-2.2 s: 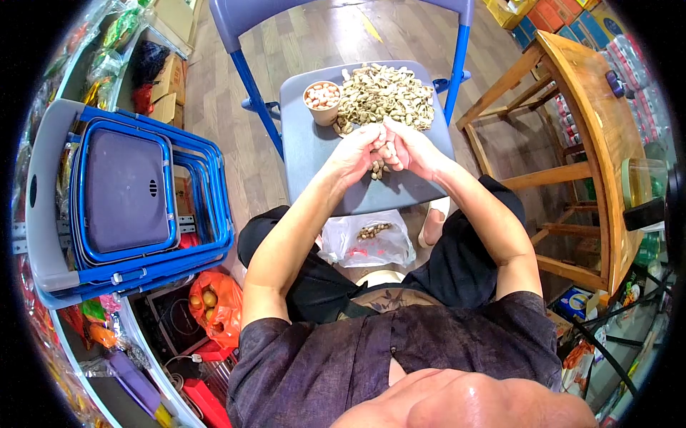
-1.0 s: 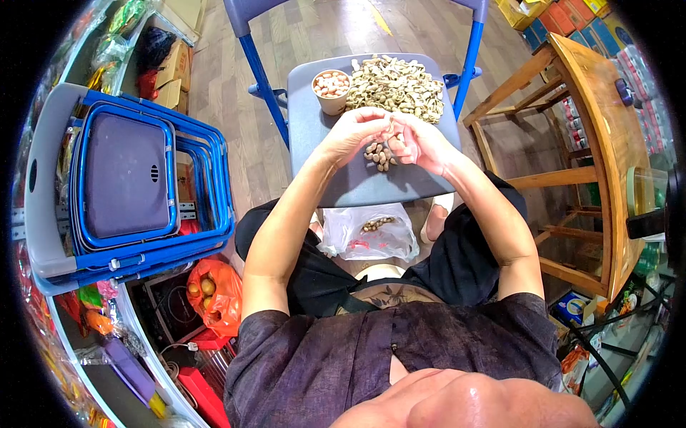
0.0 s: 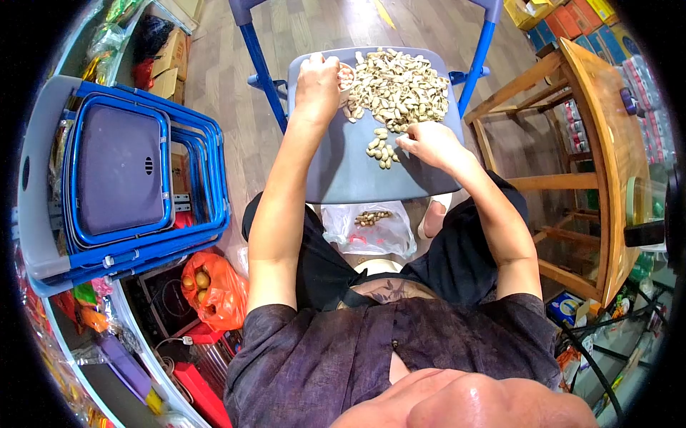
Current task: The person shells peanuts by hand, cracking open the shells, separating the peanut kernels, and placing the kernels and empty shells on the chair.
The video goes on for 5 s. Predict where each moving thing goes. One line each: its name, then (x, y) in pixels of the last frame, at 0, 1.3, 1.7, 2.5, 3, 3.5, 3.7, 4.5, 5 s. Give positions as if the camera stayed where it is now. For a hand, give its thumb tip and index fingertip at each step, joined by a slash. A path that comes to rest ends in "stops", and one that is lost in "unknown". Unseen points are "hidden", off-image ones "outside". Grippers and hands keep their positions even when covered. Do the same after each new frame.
left hand: (335, 75)/(334, 70) (378, 130)/(379, 125) (395, 124)/(399, 123) (388, 139)/(384, 132) (398, 118)/(404, 114) (398, 121)/(403, 114) (400, 124)/(403, 115) (395, 136)/(402, 117) (399, 130)/(401, 124)
right hand: (400, 141)/(415, 144) (416, 143)/(421, 136) (410, 125)/(411, 131) (411, 125)/(412, 124) (404, 123)/(406, 137) (406, 123)/(404, 135) (408, 125)/(406, 136) (400, 132)/(402, 139) (410, 116)/(418, 141)

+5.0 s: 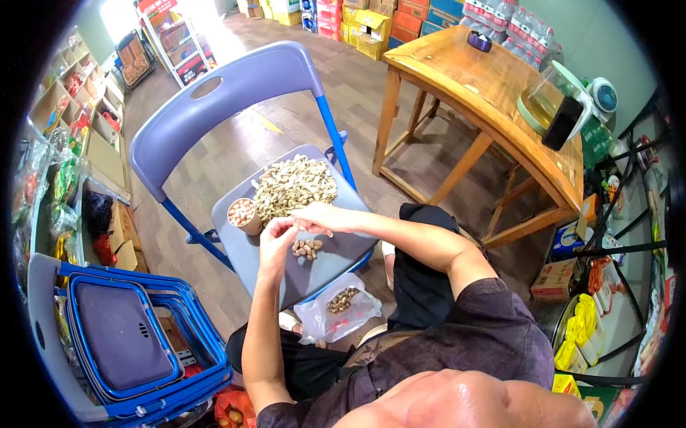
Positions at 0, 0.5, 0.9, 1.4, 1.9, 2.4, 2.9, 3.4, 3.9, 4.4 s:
peanut pod: (296, 223) (302, 223) (302, 219) (299, 227) (303, 223) (291, 219) (292, 216) (289, 209) (298, 216) (294, 222)
left hand: (297, 228)/(296, 223) (307, 226)/(305, 224) (302, 220)/(301, 217) (304, 229)/(302, 230) (305, 226)/(303, 228) (289, 223)/(290, 225) (294, 225)/(289, 214) (288, 212)/(286, 210) (300, 221)/(294, 220) (293, 221)/(293, 223)
right hand: (294, 215)/(312, 228) (296, 217)/(319, 229) (303, 212)/(314, 227) (297, 228)/(315, 230) (301, 221)/(315, 229) (294, 220)/(298, 229) (294, 209)/(294, 210) (292, 208)/(300, 216) (299, 218)/(305, 224) (297, 225)/(301, 225)

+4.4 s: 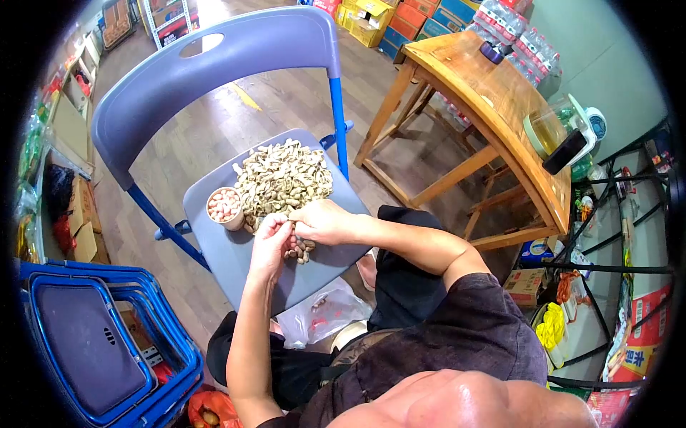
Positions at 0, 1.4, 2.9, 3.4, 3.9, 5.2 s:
left hand: (291, 222)/(290, 223) (235, 206)/(229, 192) (210, 209)/(211, 206) (215, 204)/(219, 200) (222, 209)/(221, 207) (233, 212)/(222, 207)
right hand: (296, 227)/(299, 227) (308, 228)/(320, 227) (286, 243)/(293, 239) stops

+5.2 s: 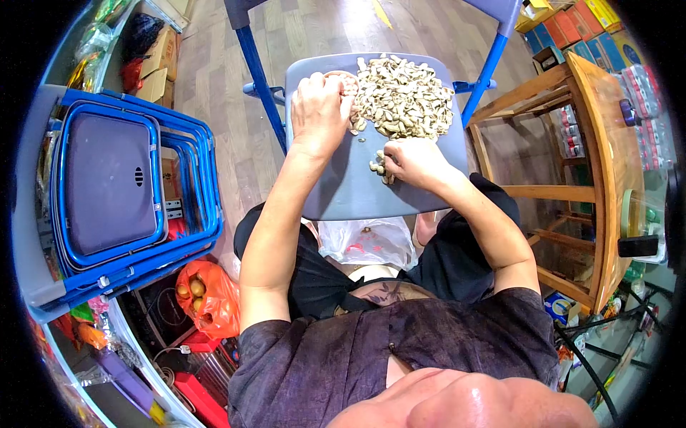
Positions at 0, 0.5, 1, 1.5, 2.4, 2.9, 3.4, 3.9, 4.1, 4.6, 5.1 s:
peanut pod: hidden hidden hidden (395, 134) (397, 127) (404, 119) (404, 126) (400, 124) (399, 121) (403, 125) (407, 136)
left hand: (349, 99)/(340, 88) (343, 97)/(338, 94) (378, 103)/(377, 103) (391, 141)/(398, 127) (398, 135)/(398, 129) (401, 127)/(401, 118) (403, 130)/(403, 121) (400, 130)/(396, 125) (396, 126)/(394, 124) (400, 128)/(398, 126) (400, 139)/(399, 138)
right hand: (388, 158)/(397, 159) (388, 158)/(397, 159) (390, 155)/(402, 156) (400, 137)/(396, 136) (397, 129)/(398, 142) (411, 115)/(402, 138) (408, 120)/(403, 138) (406, 117)/(398, 141) (403, 117)/(398, 142) (408, 117)/(403, 142) (409, 137)/(400, 153)

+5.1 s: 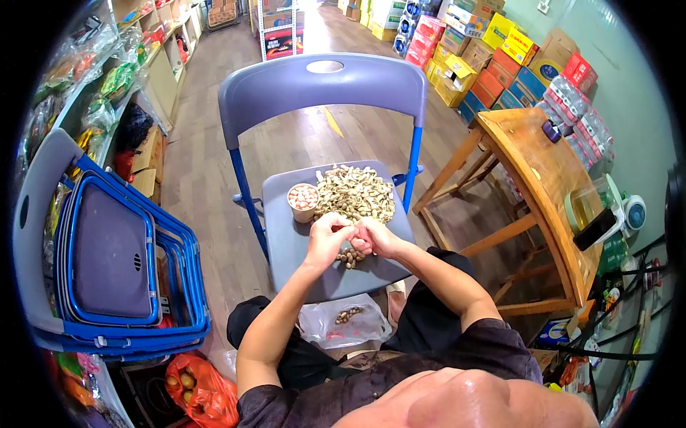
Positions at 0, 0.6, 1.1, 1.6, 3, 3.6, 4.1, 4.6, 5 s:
left hand: (351, 228)/(350, 227) (356, 238)/(352, 237) (357, 225)/(355, 226) (361, 237)/(361, 226) (349, 238)/(354, 227) (357, 238)/(355, 232) (357, 243)/(354, 240) (330, 220)/(347, 222) (290, 194)/(296, 187)
right hand: (357, 225)/(353, 239) (356, 233)/(357, 249) (359, 220)/(356, 237) (371, 212)/(370, 220) (368, 224)/(372, 232) (361, 230)/(360, 236) (359, 235)/(362, 242) (366, 227)/(366, 234) (364, 241)/(362, 238)

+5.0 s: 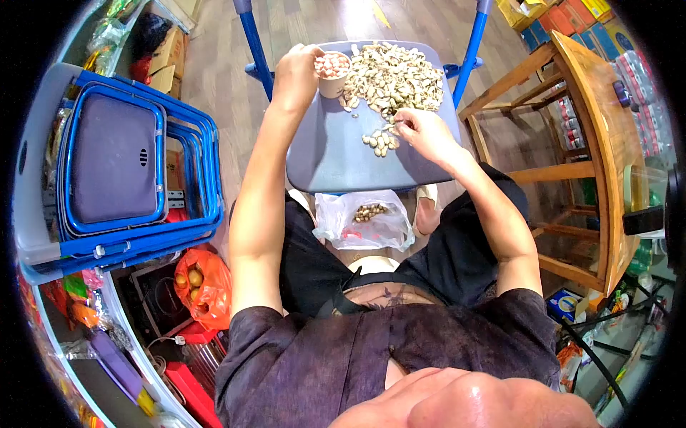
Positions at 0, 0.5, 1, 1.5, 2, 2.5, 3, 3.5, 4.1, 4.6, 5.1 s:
peanut pod: hidden hidden hidden hidden (388, 131) (392, 131) (402, 127) (393, 113) (392, 92) (398, 97) (401, 104)
left hand: (312, 59)/(321, 51) (331, 55)/(336, 48) (363, 96)/(366, 92) (364, 144)/(371, 136) (382, 145)/(389, 122) (382, 129)/(384, 125) (403, 134)/(404, 126) (397, 118)/(396, 113) (391, 98)/(388, 93) (398, 100)/(397, 95) (398, 110)/(395, 104)
right hand: (401, 125)/(398, 121) (408, 130)/(408, 128) (389, 141)/(398, 142) (383, 145)/(395, 143) (396, 127)/(404, 138) (408, 136)/(404, 152) (407, 132)/(396, 139) (399, 114)/(396, 121) (401, 86)/(397, 109) (403, 90)/(401, 108) (406, 103)/(412, 118)

